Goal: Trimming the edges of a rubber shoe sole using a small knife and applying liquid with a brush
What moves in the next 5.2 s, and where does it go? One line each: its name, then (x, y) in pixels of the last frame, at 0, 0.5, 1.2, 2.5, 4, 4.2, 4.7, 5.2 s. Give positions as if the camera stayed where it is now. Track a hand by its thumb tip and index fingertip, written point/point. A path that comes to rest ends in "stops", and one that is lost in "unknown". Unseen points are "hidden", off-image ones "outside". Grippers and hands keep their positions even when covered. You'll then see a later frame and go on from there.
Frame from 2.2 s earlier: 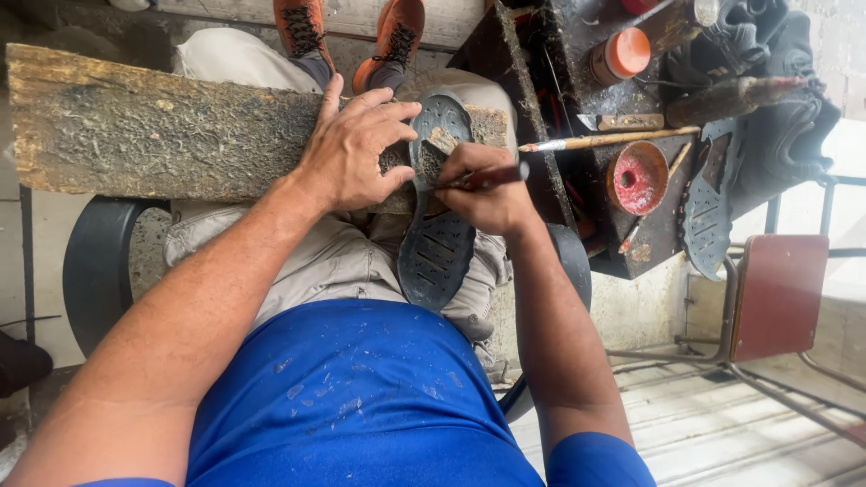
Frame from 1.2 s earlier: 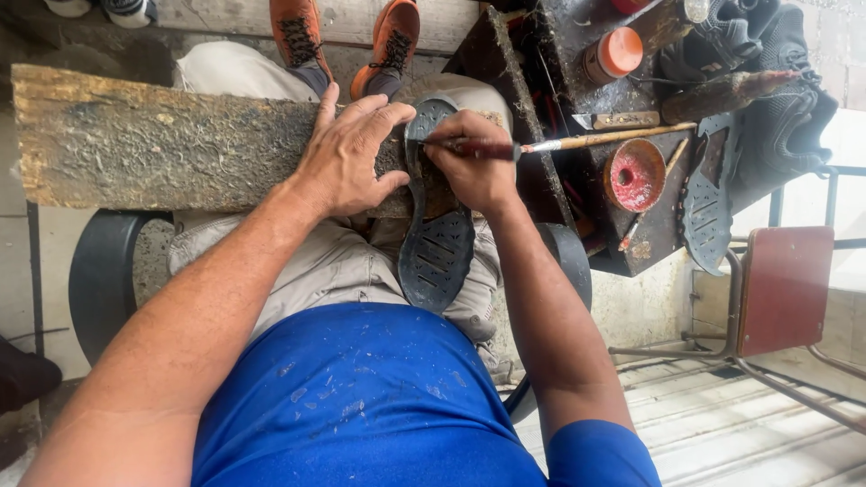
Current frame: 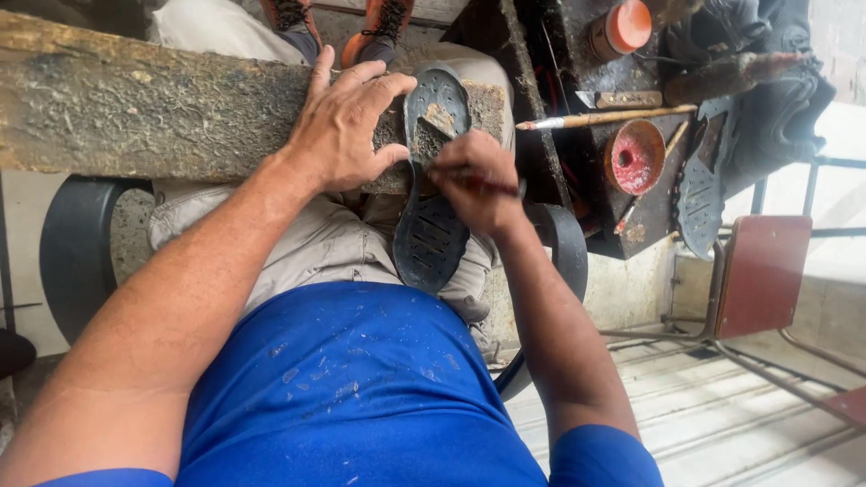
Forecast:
gray rubber shoe sole: (430, 187) (423, 186) (426, 190) (394, 150) (384, 147) (389, 143) (389, 147) (390, 152)
small knife with dark red handle: (476, 183) (474, 217) (471, 229) (446, 139) (430, 167) (432, 150) (447, 114) (454, 117)
left hand: (402, 159)/(408, 82) (401, 159)/(407, 82) (428, 102)/(422, 60) (373, 149)/(388, 80) (364, 184)/(376, 88) (366, 183)/(380, 78) stops
right hand: (433, 172)/(441, 173) (426, 212)/(432, 209) (427, 209)/(436, 210) (400, 121)/(407, 118) (378, 158)/(384, 161) (386, 147)/(394, 146) (398, 110)/(406, 103) (403, 118)/(409, 113)

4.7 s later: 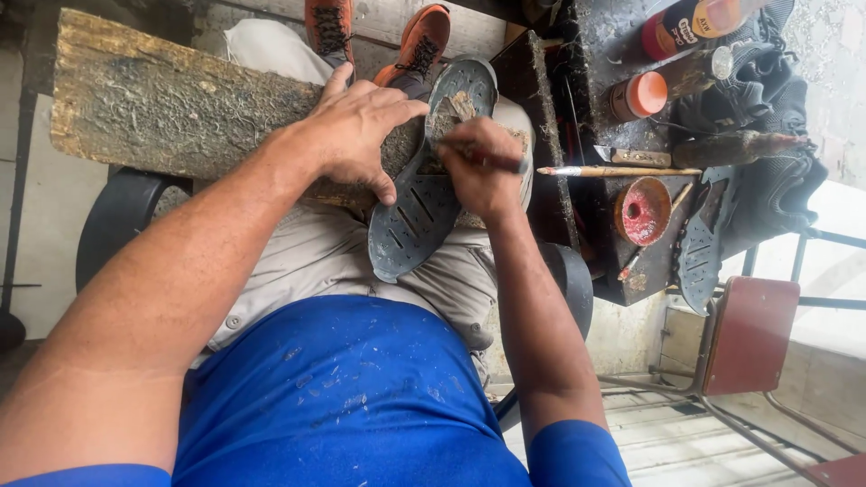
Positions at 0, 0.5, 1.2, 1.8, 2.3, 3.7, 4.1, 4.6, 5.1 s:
gray rubber shoe sole: (425, 179) (426, 183) (420, 183) (426, 178) (418, 171) (397, 159) (413, 146) (420, 163) (406, 190)
small knife with dark red handle: (484, 157) (488, 160) (450, 220) (465, 213) (462, 173) (442, 195) (412, 220) (482, 161) (485, 162)
left hand: (397, 210)/(427, 110) (398, 210)/(426, 111) (394, 213)/(430, 111) (392, 235)/(368, 199) (371, 208)/(357, 179) (366, 224)/(344, 210) (365, 224)/(344, 209) (365, 222)/(343, 209) (348, 272)/(322, 268)
right hand: (440, 147)/(449, 142) (440, 154)/(447, 151) (412, 197)/(417, 199) (421, 192)/(425, 187) (426, 159)/(429, 150) (390, 176)/(391, 169) (383, 175)/(382, 178) (440, 142)/(443, 135) (444, 153)/(443, 151)

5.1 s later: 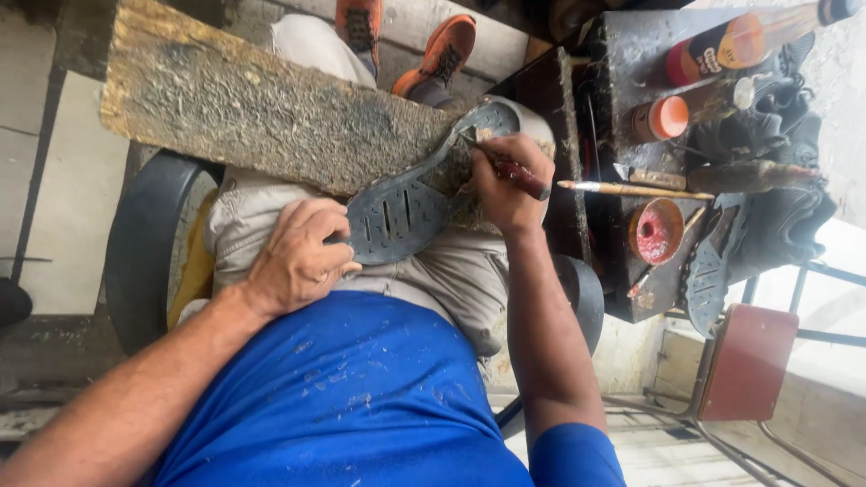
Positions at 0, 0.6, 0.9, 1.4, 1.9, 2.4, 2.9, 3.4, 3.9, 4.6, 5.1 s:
gray rubber shoe sole: (430, 192) (421, 195) (423, 170) (414, 156) (406, 153) (415, 136) (416, 133) (419, 130) (423, 129) (429, 130) (433, 210)
small knife with dark red handle: (511, 170) (480, 212) (467, 197) (454, 189) (439, 179) (440, 182) (385, 199) (392, 201) (382, 205) (572, 193) (588, 201)
left hand: (367, 268)/(341, 263) (363, 256)/(343, 258) (388, 240)/(370, 249) (356, 207)/(339, 207) (363, 212)/(341, 213) (356, 187)/(336, 182) (358, 188)/(334, 178) (355, 186)/(335, 179) (355, 184)/(335, 179) (347, 128)/(353, 134) (426, 84)/(459, 80)
right hand: (471, 159)/(472, 157) (447, 180)/(448, 177) (433, 175)/(436, 167) (421, 159)/(420, 158) (401, 164)/(398, 165) (401, 154)/(401, 150) (350, 169)/(350, 166) (364, 161)/(363, 159) (360, 159)/(349, 158) (530, 153)/(549, 158) (533, 190)/(541, 181)

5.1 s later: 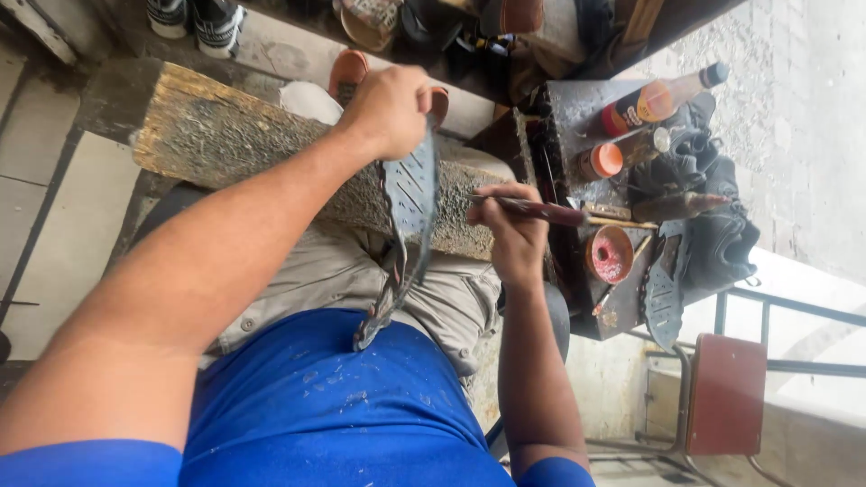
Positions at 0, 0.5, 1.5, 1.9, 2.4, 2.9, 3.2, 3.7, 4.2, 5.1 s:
gray rubber shoe sole: (409, 223) (374, 228) (377, 226) (379, 225) (372, 230) (375, 233) (373, 233) (380, 226) (377, 228) (398, 188)
small knife with dark red handle: (534, 210) (489, 188) (475, 176) (465, 198) (453, 220) (462, 211) (452, 230) (471, 262) (469, 234) (444, 224)
left hand: (401, 121)/(426, 118) (391, 179)/(414, 164) (399, 182)/(430, 162) (403, 185)/(437, 157) (389, 186)/(422, 158) (390, 188)/(419, 161) (393, 188)/(418, 161) (379, 248)/(357, 167) (385, 270)/(381, 209) (380, 193)/(384, 181)
right hand: (491, 203)/(496, 195) (446, 186)/(453, 178) (440, 179)/(448, 169) (429, 205)/(436, 196) (418, 227)/(424, 217) (424, 216)/(432, 209) (417, 227)/(424, 220) (423, 279)/(434, 267) (424, 236)/(439, 229) (408, 211)/(418, 206)

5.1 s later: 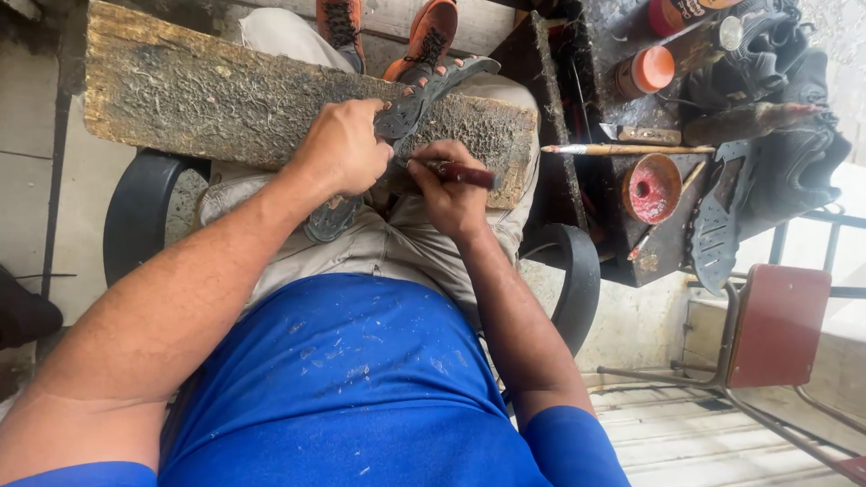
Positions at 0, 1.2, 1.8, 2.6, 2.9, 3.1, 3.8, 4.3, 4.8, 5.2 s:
gray rubber shoe sole: (398, 133) (390, 128) (386, 132) (389, 128) (390, 129) (390, 128) (387, 128) (393, 75) (413, 74) (416, 72)
small knife with dark red handle: (453, 172) (437, 215) (429, 211) (473, 154) (475, 153) (478, 155) (445, 192) (504, 181) (459, 154) (458, 163)
left hand: (377, 141)/(381, 125) (383, 161)/(375, 139) (382, 161)/(376, 137) (383, 157)/(380, 142) (386, 158)/(381, 142) (385, 157)/(380, 140) (384, 160)/(378, 141) (382, 104)/(385, 92) (382, 113)/(392, 69) (382, 112)/(396, 64)
right hand: (411, 160)/(421, 153) (396, 190)/(399, 193) (396, 191)/(399, 189) (435, 141)/(447, 137) (436, 138)/(449, 136) (436, 139)/(450, 137) (391, 185)/(397, 178) (453, 174)/(470, 166) (419, 151)/(424, 143) (417, 163)/(420, 156)

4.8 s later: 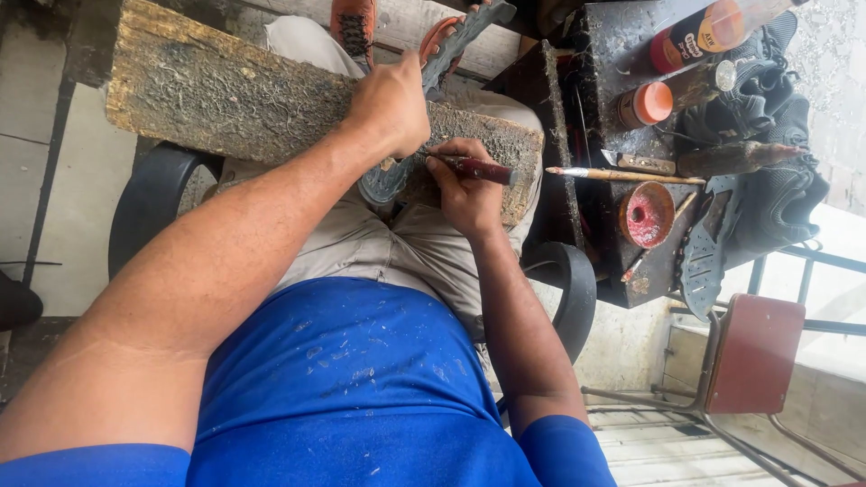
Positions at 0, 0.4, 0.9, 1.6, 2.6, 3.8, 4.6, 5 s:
gray rubber shoe sole: (430, 88) (433, 87) (433, 84) (391, 48) (372, 75) (342, 111) (332, 192) (367, 213)
small knife with dark red handle: (471, 168) (469, 176) (465, 181) (473, 128) (498, 179) (487, 192) (481, 229) (513, 189)
left hand: (398, 123)/(410, 82) (398, 122)/(415, 78) (396, 125)/(412, 81) (408, 107)/(393, 71) (456, 195)/(444, 85) (438, 213)/(443, 112) (414, 231)/(430, 161) (434, 225)/(449, 169)
right hand: (432, 162)/(438, 155) (429, 174)/(433, 166) (425, 177)/(430, 170) (443, 162)/(449, 155) (453, 158)/(459, 152) (450, 171)/(454, 177) (443, 208)/(446, 215) (466, 173)/(479, 163)

